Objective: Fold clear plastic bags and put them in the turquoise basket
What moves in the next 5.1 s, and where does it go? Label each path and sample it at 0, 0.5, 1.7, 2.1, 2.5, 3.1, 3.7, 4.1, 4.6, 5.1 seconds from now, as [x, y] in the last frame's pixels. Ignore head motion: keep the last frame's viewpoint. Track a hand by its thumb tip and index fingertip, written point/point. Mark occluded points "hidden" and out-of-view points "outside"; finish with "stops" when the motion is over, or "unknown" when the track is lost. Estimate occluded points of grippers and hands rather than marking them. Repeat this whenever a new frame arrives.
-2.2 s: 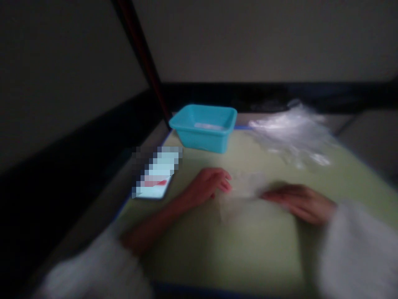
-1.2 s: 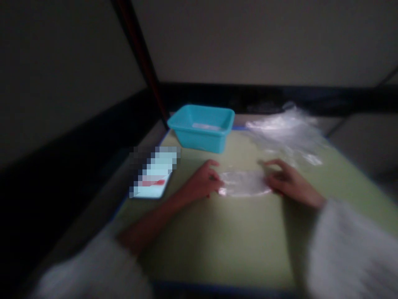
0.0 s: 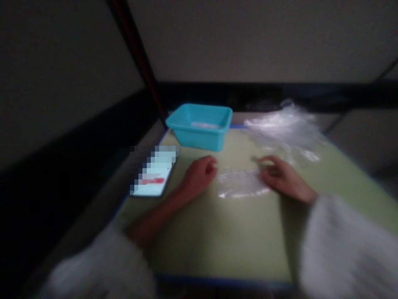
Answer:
left hand: [216, 170]/[218, 166] [224, 177]/[233, 169] [250, 203]/[247, 176] [258, 209]/[245, 177] unknown
right hand: [260, 177]/[260, 164] [259, 176]/[260, 165] [245, 204]/[242, 172] [243, 202]/[241, 171] [246, 201]/[245, 168] [256, 195]/[251, 169] [270, 170]/[263, 167] [265, 195]/[259, 197] [266, 204]/[259, 205] [266, 202]/[270, 206]

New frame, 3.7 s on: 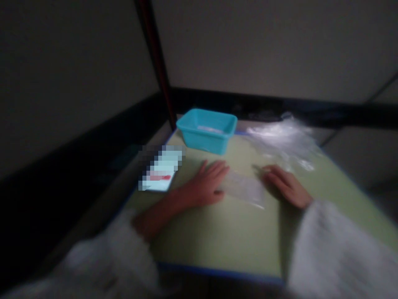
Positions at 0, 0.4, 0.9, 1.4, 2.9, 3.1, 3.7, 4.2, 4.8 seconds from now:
clear plastic bag: [243, 188] [238, 190] [239, 191] [237, 186] [235, 185] [235, 184] [238, 189] [242, 189] [242, 184]
left hand: [221, 191]/[228, 170] [219, 179]/[221, 162] [238, 206]/[234, 180] [245, 226]/[254, 198] unknown
right hand: [269, 175]/[262, 173] [263, 198]/[257, 199] [264, 207]/[257, 207] [264, 205]/[267, 210] [263, 207]/[261, 210] [261, 209]/[260, 212] [260, 208]/[252, 207] [259, 210]/[252, 204] [252, 187]/[258, 188]

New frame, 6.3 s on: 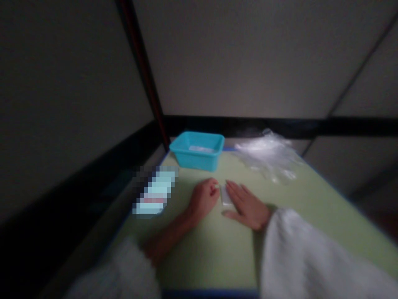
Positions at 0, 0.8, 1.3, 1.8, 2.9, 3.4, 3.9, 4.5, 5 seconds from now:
clear plastic bag: [228, 196] [232, 196] [233, 194] [235, 185] [228, 150] [232, 145] [230, 157] [230, 163] [219, 165]
turquoise plastic basket: [198, 151] [198, 151] [198, 151] [198, 151] [199, 150] [207, 153] [232, 168] stops
left hand: [218, 190]/[221, 187] [232, 209]/[230, 189] [231, 211]/[231, 191] [227, 190]/[224, 194] [188, 161]/[189, 159] [192, 162]/[192, 163] [206, 171]/[207, 172] [206, 173]/[207, 172] [209, 173]/[209, 174]
right hand: [224, 216]/[227, 188] [229, 214]/[231, 188] [238, 202]/[238, 204] [245, 181]/[245, 179] [230, 140]/[231, 135] [235, 137]/[242, 131] [235, 147]/[234, 140] [234, 154]/[229, 157] [228, 160]/[221, 159]

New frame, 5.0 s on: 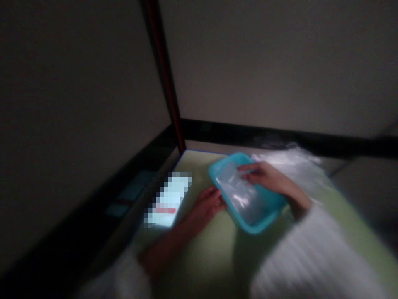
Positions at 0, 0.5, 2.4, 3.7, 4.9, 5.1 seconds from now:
clear plastic bag: [233, 177] [236, 184] [231, 177] [211, 161] stops
turquoise plastic basket: [247, 194] [243, 193] [236, 185] [209, 162] stops
clear plastic bag: hidden hidden hidden [284, 179] [243, 226] [243, 225]
left hand: [223, 191]/[222, 189] [223, 192]/[222, 190] [217, 188]/[216, 186] [197, 169]/[196, 169] [228, 207]/[225, 212] [222, 197]/[218, 208]
right hand: [244, 177]/[237, 174] [250, 184]/[245, 187] [250, 185]/[237, 184] [277, 194]/[275, 188] [257, 226]/[258, 220] [264, 220]/[261, 206]

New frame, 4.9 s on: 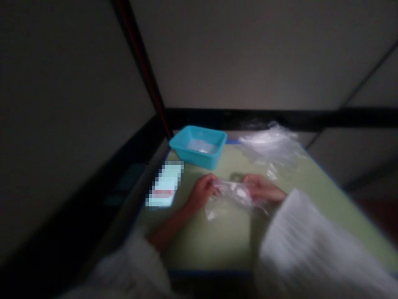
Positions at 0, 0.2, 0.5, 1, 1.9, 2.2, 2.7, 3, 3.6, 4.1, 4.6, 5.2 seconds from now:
clear plastic bag: [234, 196] [234, 196] [237, 183] [238, 188] [235, 194] [235, 199] [234, 200] [234, 200] [232, 205] [228, 209] stops
left hand: [220, 183]/[217, 188] [214, 176]/[212, 186] [213, 178]/[212, 180] [216, 188]/[213, 179] [235, 230]/[247, 216] [234, 214]/[227, 218] [234, 212]/[235, 191] [234, 213]/[235, 192] [231, 218]/[238, 197] [223, 215]/[221, 209] [241, 198]/[238, 179] [217, 203]/[220, 183]
right hand: [245, 192]/[247, 189] [251, 188]/[249, 179] [258, 166]/[253, 166] [250, 181]/[245, 171] [266, 166]/[264, 165] [261, 170]/[259, 172] [236, 197]/[229, 188] [241, 184]/[239, 172] [236, 189]/[229, 181] [246, 175]/[240, 172] [237, 189]/[231, 176] [239, 188]/[233, 172]

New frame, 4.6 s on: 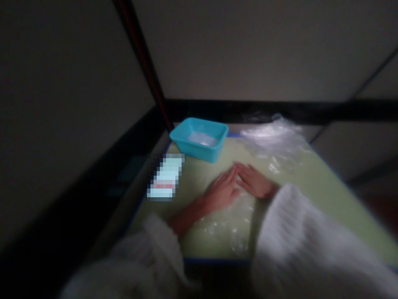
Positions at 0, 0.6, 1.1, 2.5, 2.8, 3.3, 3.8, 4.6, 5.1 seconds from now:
left hand: [241, 191]/[239, 172] [217, 195]/[221, 177] [215, 190]/[217, 172] [237, 205]/[242, 186] [235, 207]/[240, 188] [211, 213]/[217, 179] [212, 215]/[217, 178] [218, 220]/[220, 180] [210, 212]/[216, 175]
right hand: [237, 182]/[232, 169] [240, 182]/[234, 166] [251, 169]/[246, 158] [248, 207]/[245, 177] [248, 207]/[244, 177] [249, 207]/[245, 175] [242, 240]/[231, 188] [243, 239]/[233, 187] [255, 246]/[234, 205]

